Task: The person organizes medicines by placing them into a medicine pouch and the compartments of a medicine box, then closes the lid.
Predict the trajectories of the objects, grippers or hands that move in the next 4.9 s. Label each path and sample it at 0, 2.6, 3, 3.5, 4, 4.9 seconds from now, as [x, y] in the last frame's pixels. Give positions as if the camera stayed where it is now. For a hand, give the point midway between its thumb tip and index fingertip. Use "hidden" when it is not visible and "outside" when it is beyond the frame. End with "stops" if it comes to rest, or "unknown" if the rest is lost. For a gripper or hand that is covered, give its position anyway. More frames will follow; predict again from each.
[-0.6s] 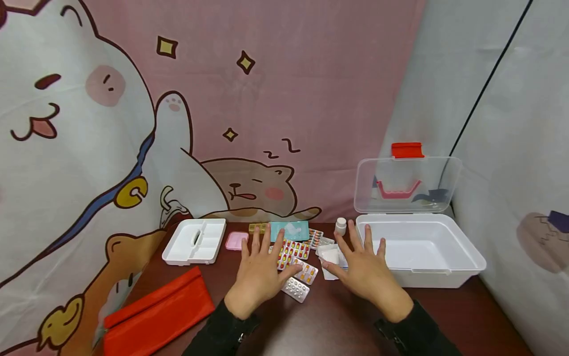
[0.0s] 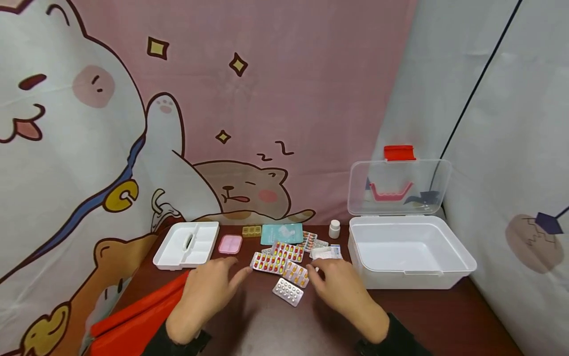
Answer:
red fabric pouch: [138, 321] [176, 295] [209, 264] [230, 262] [238, 269] [240, 257]
right hand: [313, 270] [225, 300] [253, 263] [273, 253] [277, 252] [272, 246]

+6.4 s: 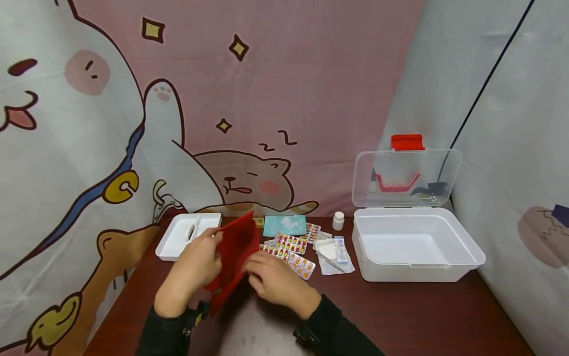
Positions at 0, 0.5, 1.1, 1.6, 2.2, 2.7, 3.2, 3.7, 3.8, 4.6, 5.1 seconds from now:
silver blister pack of round tablets: [290, 286] [290, 286] [290, 286] [290, 286] [284, 284] [284, 287] [271, 258] [248, 255] [244, 258] [239, 268] [236, 274]
right hand: [247, 276] [253, 277] [275, 247] [292, 280] [287, 286] [284, 285] [273, 252] [251, 247] [246, 248] [244, 263] [261, 242]

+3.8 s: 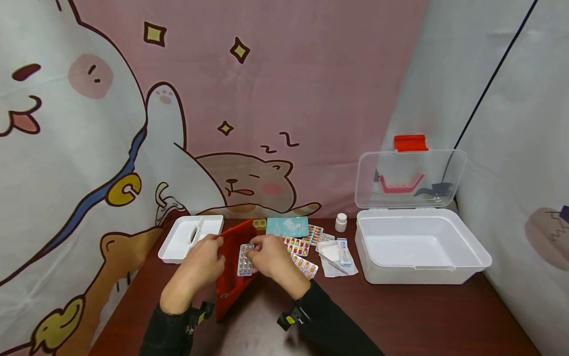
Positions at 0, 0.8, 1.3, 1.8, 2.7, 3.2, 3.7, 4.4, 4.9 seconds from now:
silver blister pack of round tablets: [246, 260] [241, 270] [238, 276] [238, 276] [238, 276] [238, 276] [238, 276] hidden hidden
red and yellow capsule blister pack: [276, 257] [276, 257] [276, 257] [276, 257] [273, 254] [272, 242] [250, 248] [237, 263] [235, 272]
right hand: [248, 250] [246, 265] [263, 244] [277, 247] [278, 254] [277, 233] [257, 238] [241, 256] [241, 266]

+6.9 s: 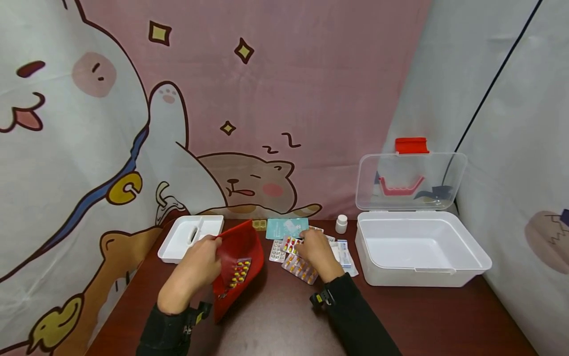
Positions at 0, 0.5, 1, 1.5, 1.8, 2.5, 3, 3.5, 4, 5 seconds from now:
red and yellow capsule blister pack: [293, 246] [291, 245] [290, 245] [292, 240] [288, 232] [273, 236] [252, 249] [238, 262] [233, 277] [232, 277]
right hand: [301, 244] [300, 247] [299, 248] [297, 242] [293, 235] [280, 229] [260, 241] [241, 254] [236, 269] [240, 259]

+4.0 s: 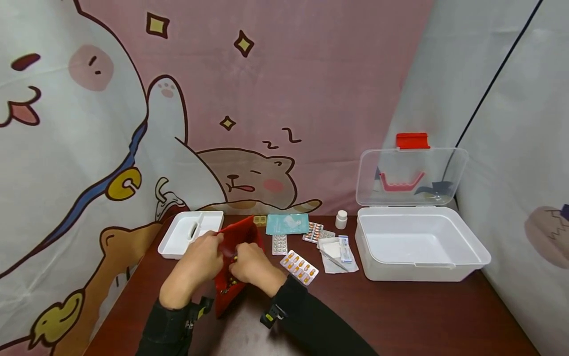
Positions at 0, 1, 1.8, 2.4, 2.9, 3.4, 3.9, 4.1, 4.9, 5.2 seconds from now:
orange capsule blister pack: [300, 268] [300, 268] [300, 268] [300, 268] [296, 267] [297, 267] [290, 245] [279, 242] [239, 255] [239, 257]
right hand: [237, 265] [240, 255] [278, 238] [293, 249] [298, 266] [301, 260] [292, 237] [283, 233] [243, 243] [245, 242]

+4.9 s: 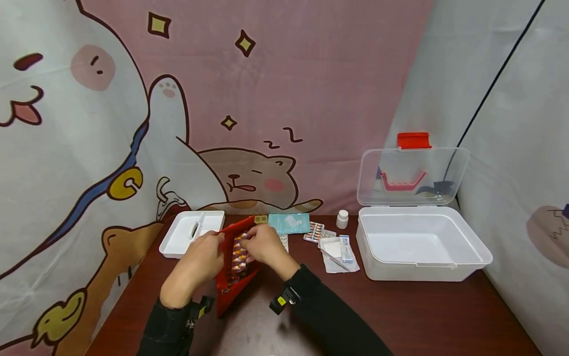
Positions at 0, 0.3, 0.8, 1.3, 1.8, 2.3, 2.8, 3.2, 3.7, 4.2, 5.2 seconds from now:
thin white stick-shaped tool: [336, 261] [336, 261] [336, 261] [336, 261] [336, 261] hidden hidden hidden hidden [313, 241] hidden
right hand: [244, 242] [246, 242] [250, 242] [246, 245] [257, 242] [291, 240] [329, 245] [335, 256] [332, 256] [314, 245] [249, 245]

